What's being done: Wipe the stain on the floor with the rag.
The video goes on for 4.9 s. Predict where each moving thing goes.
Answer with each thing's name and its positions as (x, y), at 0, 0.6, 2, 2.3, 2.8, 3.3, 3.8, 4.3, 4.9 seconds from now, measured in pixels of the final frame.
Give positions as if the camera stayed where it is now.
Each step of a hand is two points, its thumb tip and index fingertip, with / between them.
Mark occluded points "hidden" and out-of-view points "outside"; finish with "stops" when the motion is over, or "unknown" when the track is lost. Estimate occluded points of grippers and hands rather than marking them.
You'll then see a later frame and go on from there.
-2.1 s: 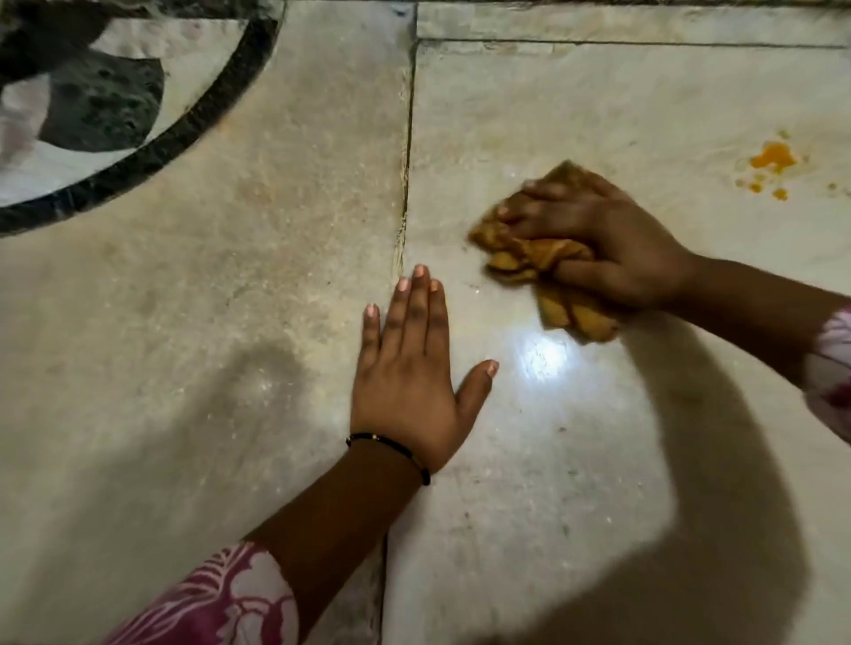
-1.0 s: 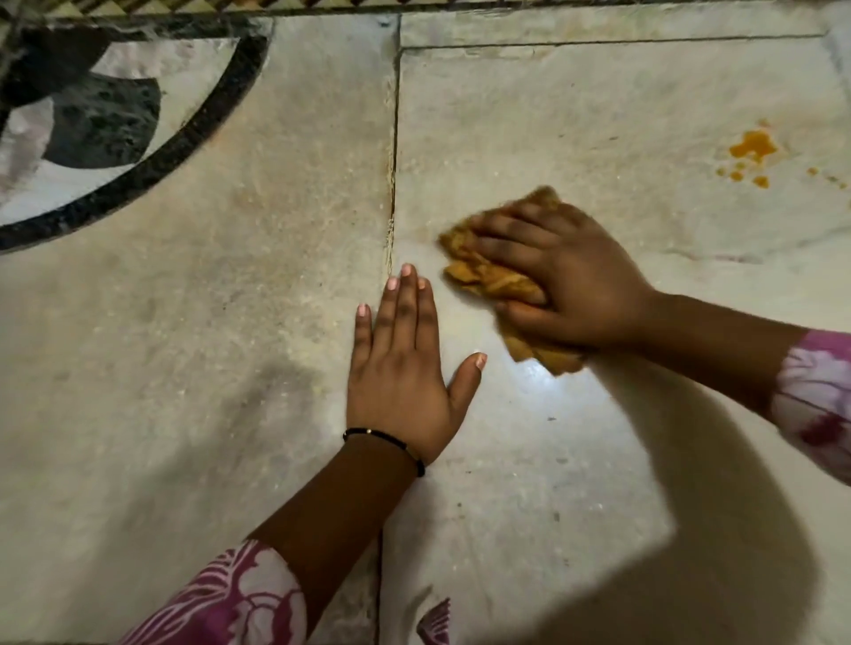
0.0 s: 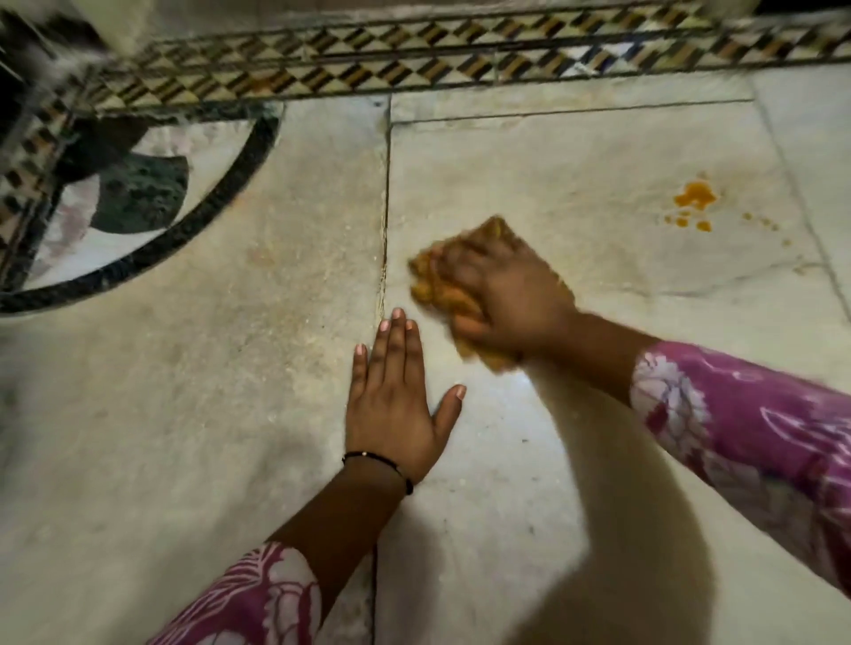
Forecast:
mustard yellow patterned rag: (479, 290) (594, 449) outside outside outside outside outside outside outside
left hand: (456, 379)/(407, 323) (509, 452)/(452, 372) (708, 500)/(666, 397) (775, 436)/(754, 333) (777, 430)/(742, 337) (772, 429)/(735, 339) (769, 428)/(730, 342) (769, 428)/(728, 342) (792, 444)/(719, 318)
right hand: (450, 315)/(440, 263) (554, 475)/(529, 403) outside outside outside outside outside outside outside/(844, 384)

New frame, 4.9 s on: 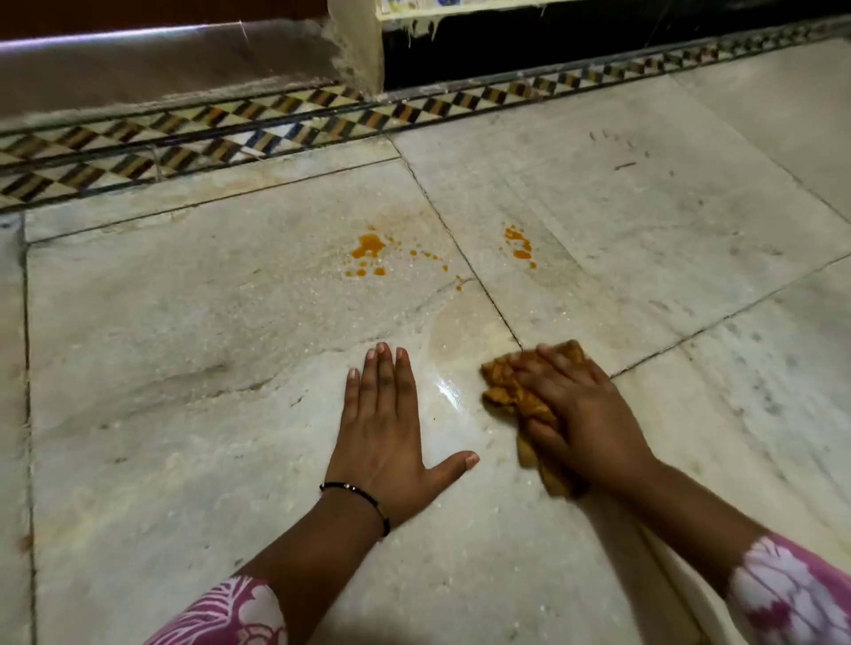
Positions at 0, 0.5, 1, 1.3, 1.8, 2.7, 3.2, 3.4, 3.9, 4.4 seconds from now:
mustard yellow patterned rag: (541, 410) (540, 424) (528, 430) (610, 373) (604, 426) (534, 426) (544, 387) (539, 372) (516, 245) (517, 228)
left hand: (475, 446)/(401, 352) (471, 439)/(395, 349) (470, 440)/(409, 353) (468, 439)/(407, 354) (468, 439)/(406, 351) (457, 427)/(409, 350) (456, 427)/(400, 349) (459, 429)/(404, 346) (458, 380)/(392, 295) (451, 370)/(384, 299)
right hand: (524, 417)/(509, 371) (525, 434)/(504, 390) (495, 435)/(481, 384) (590, 362)/(591, 333) (584, 428)/(578, 386) (493, 426)/(482, 377) (630, 310)/(621, 286) (473, 411)/(486, 336) (472, 253)/(486, 214) (473, 231)/(476, 208)

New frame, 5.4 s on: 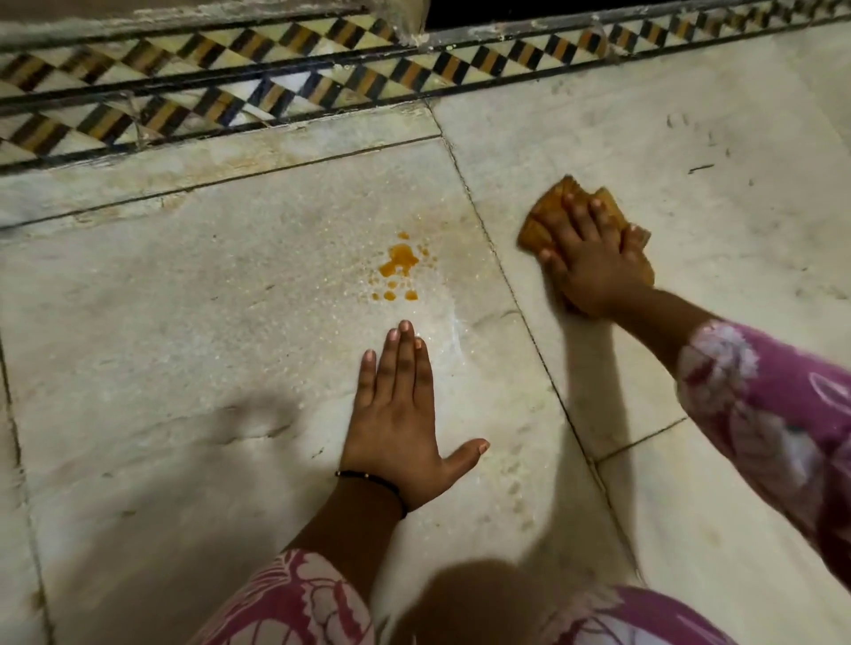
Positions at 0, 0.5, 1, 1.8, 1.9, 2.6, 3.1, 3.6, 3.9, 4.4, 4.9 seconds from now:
mustard yellow patterned rag: (584, 239) (544, 329) (408, 267) (489, 304) (498, 264) (457, 222) (518, 291) (515, 339) (439, 267) (487, 237) (385, 251)
left hand: (484, 431)/(416, 338) (438, 411)/(367, 331) (393, 397)/(290, 328) (393, 396)/(288, 328) (393, 397)/(288, 328) (393, 396)/(288, 326) (393, 396)/(287, 328) (394, 397)/(289, 329) (391, 397)/(289, 328) (393, 398)/(288, 329) (249, 465)/(122, 386)
right hand: (541, 245)/(548, 206) (504, 363)/(480, 314) (365, 298)/(345, 253) (447, 331)/(427, 286) (455, 275)/(445, 232) (406, 223)/(403, 180) (475, 306)/(466, 264) (475, 381)/(455, 334) (388, 283)/(376, 243) (435, 238)/(435, 203) (324, 257)/(323, 222)

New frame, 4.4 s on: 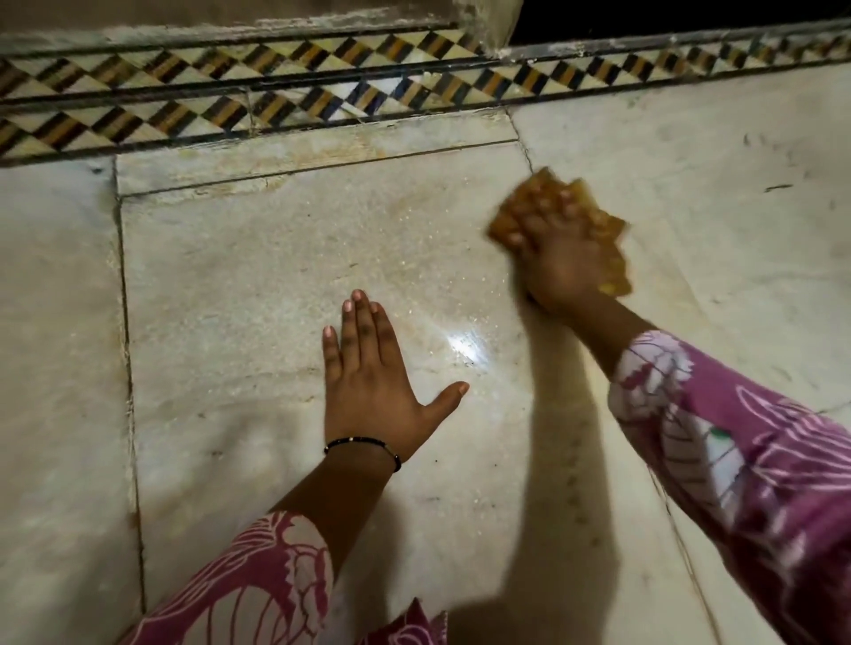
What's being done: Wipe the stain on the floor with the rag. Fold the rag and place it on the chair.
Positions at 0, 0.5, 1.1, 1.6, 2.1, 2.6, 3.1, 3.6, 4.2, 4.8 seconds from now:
mustard yellow patterned rag: (560, 235) (466, 239) (494, 357) hidden hidden hidden hidden hidden hidden hidden
left hand: (461, 377)/(368, 303) (330, 419)/(226, 336) (329, 434)/(243, 339) unknown
right hand: (509, 233)/(510, 201) (407, 240)/(406, 210) (439, 381)/(470, 314) unknown

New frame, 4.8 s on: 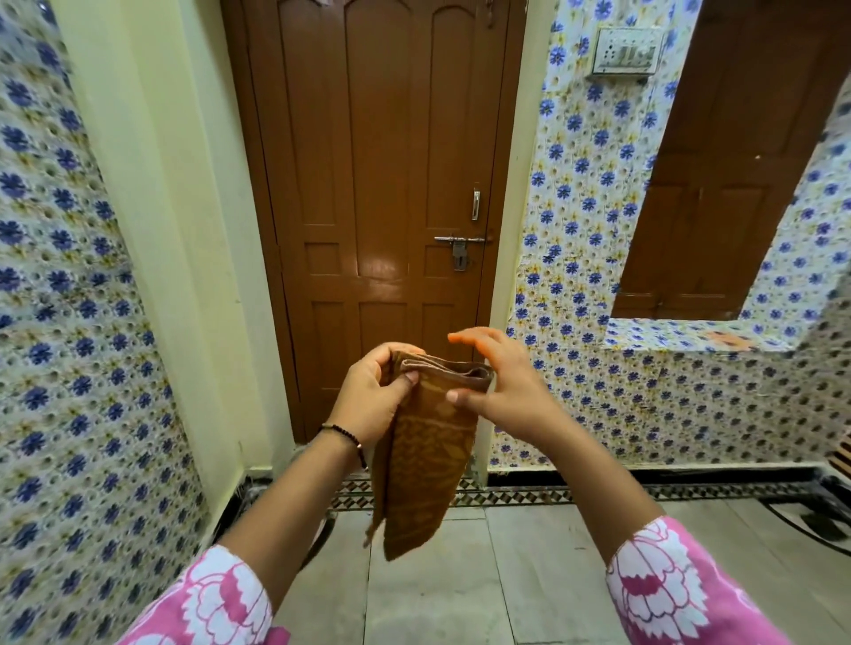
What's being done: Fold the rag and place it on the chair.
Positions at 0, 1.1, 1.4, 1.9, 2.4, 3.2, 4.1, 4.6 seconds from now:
mustard yellow patterned rag: (425, 446) (443, 472) (455, 468) (447, 441) (431, 439) (499, 568) hidden hidden
left hand: (415, 367)/(426, 353) (428, 398)/(433, 401) (419, 426)/(429, 413) (413, 420)/(420, 419) (401, 416)/(407, 412) (484, 529)/(490, 502) unknown
right hand: (445, 390)/(443, 346) (482, 404)/(453, 421) (474, 430)/(472, 400) (493, 394)/(477, 386) (474, 405)/(467, 402) (539, 587)/(532, 543) unknown

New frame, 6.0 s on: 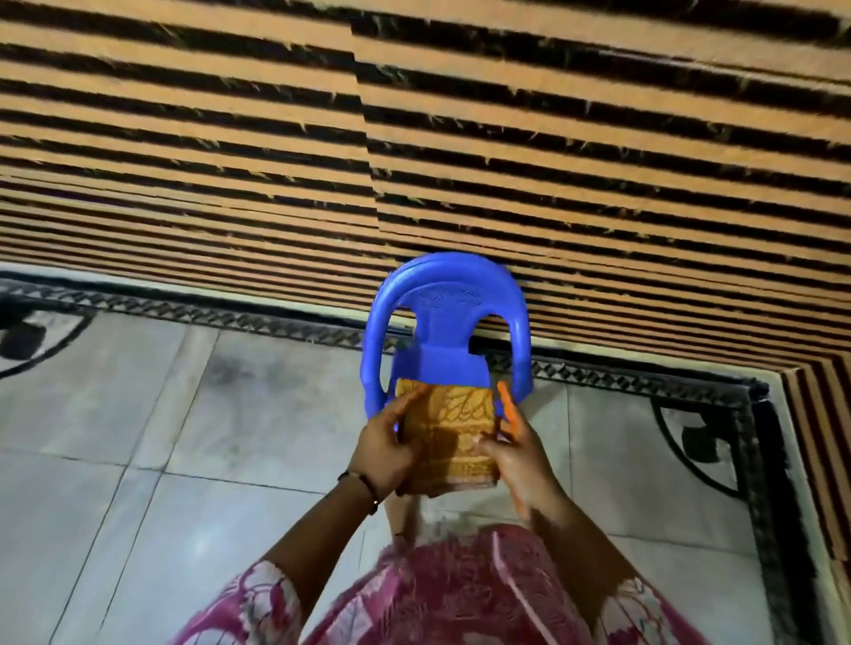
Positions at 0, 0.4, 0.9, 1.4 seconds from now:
mustard yellow patterned rag: (447, 434) (442, 409) (438, 400) (438, 391)
left hand: (419, 441)/(428, 390) (422, 414)/(431, 384) stops
right hand: (471, 441)/(492, 384) (460, 418)/(452, 403) (450, 415)/(450, 394) (458, 402)/(456, 390)

